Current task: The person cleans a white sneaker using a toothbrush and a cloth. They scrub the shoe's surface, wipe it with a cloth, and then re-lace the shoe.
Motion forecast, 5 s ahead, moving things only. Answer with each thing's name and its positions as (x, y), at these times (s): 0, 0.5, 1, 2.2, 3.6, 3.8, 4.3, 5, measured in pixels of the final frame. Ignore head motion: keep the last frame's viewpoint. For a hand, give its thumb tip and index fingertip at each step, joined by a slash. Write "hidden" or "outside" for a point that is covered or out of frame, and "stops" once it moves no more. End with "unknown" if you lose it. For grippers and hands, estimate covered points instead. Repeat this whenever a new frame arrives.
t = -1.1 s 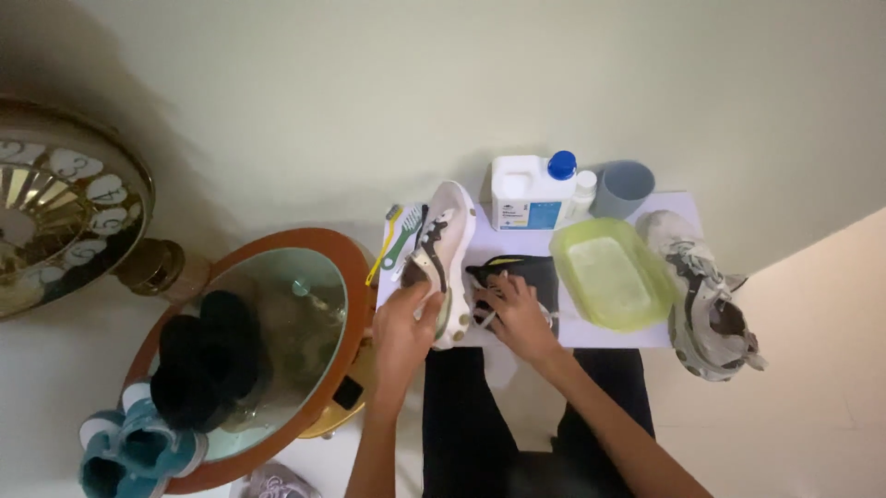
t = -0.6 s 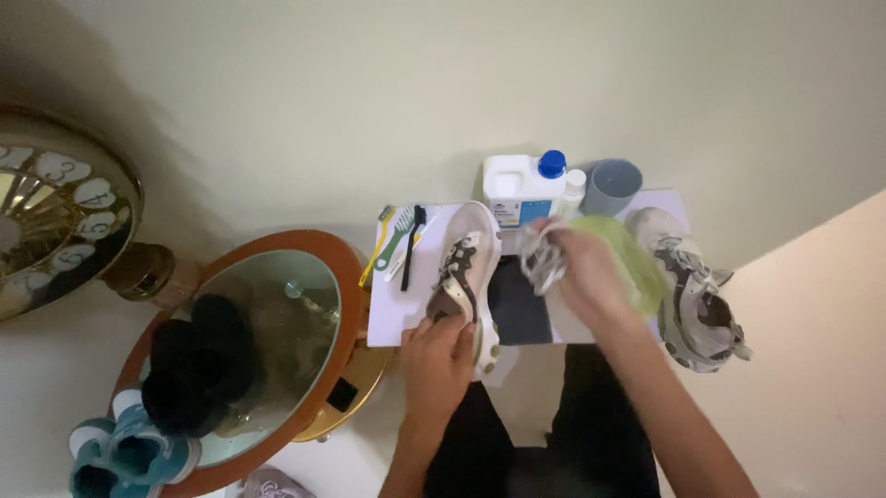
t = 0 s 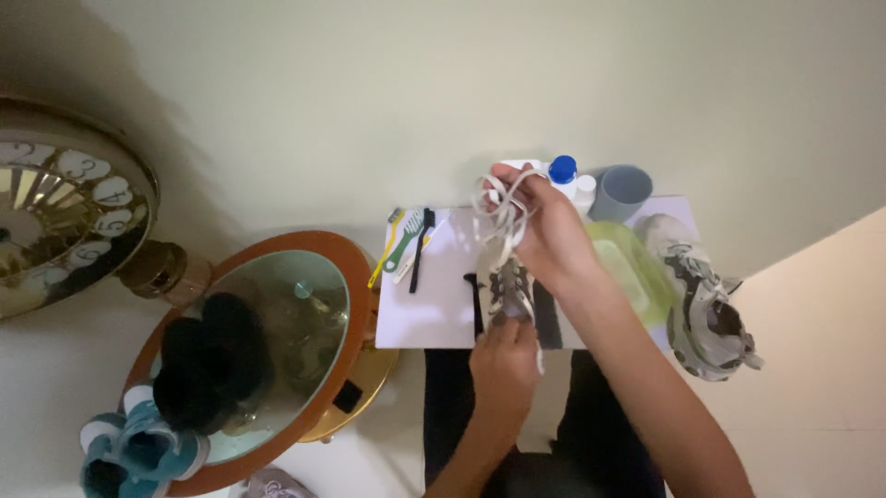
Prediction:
white shoelace: (501, 212) (490, 257) (495, 265) (481, 277) (460, 256) (461, 258) (446, 253) (451, 256)
left hand: (522, 331)/(524, 332) (493, 259)/(466, 220) (463, 240)/(478, 239) (474, 236)/(476, 237) (500, 244)/(497, 246) (500, 244)/(498, 248) (496, 250)/(495, 248) (507, 252)/(508, 254)
right hand: (522, 172)/(495, 174) (503, 241)/(491, 229) (534, 237)/(522, 237) (509, 272)/(488, 273) (531, 255)/(521, 251) stops

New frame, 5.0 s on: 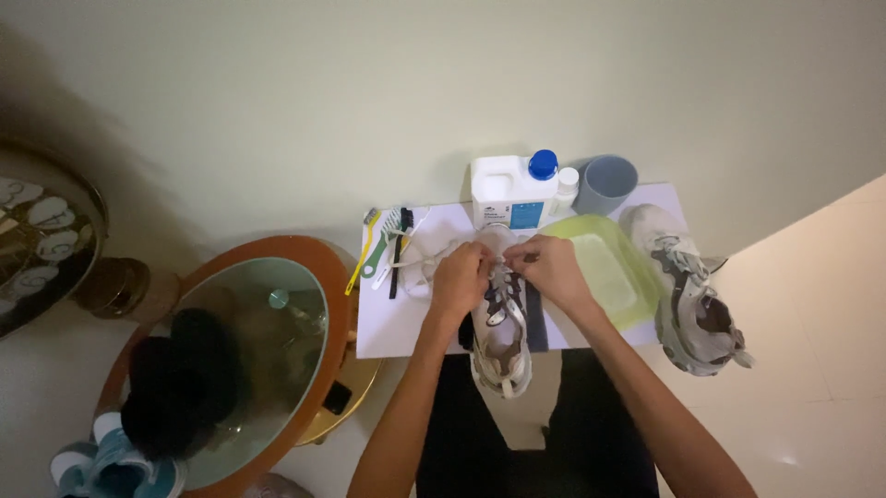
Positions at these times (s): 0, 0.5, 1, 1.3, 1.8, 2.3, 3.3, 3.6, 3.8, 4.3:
right hand: (512, 263)/(502, 253) (508, 263)/(510, 262) (516, 266)/(515, 262) (510, 269)/(510, 263) (512, 264)/(508, 250) (511, 263)/(507, 256) (498, 254)/(508, 253) (494, 260)/(502, 253) (499, 259)/(504, 252) (494, 268)/(487, 256)

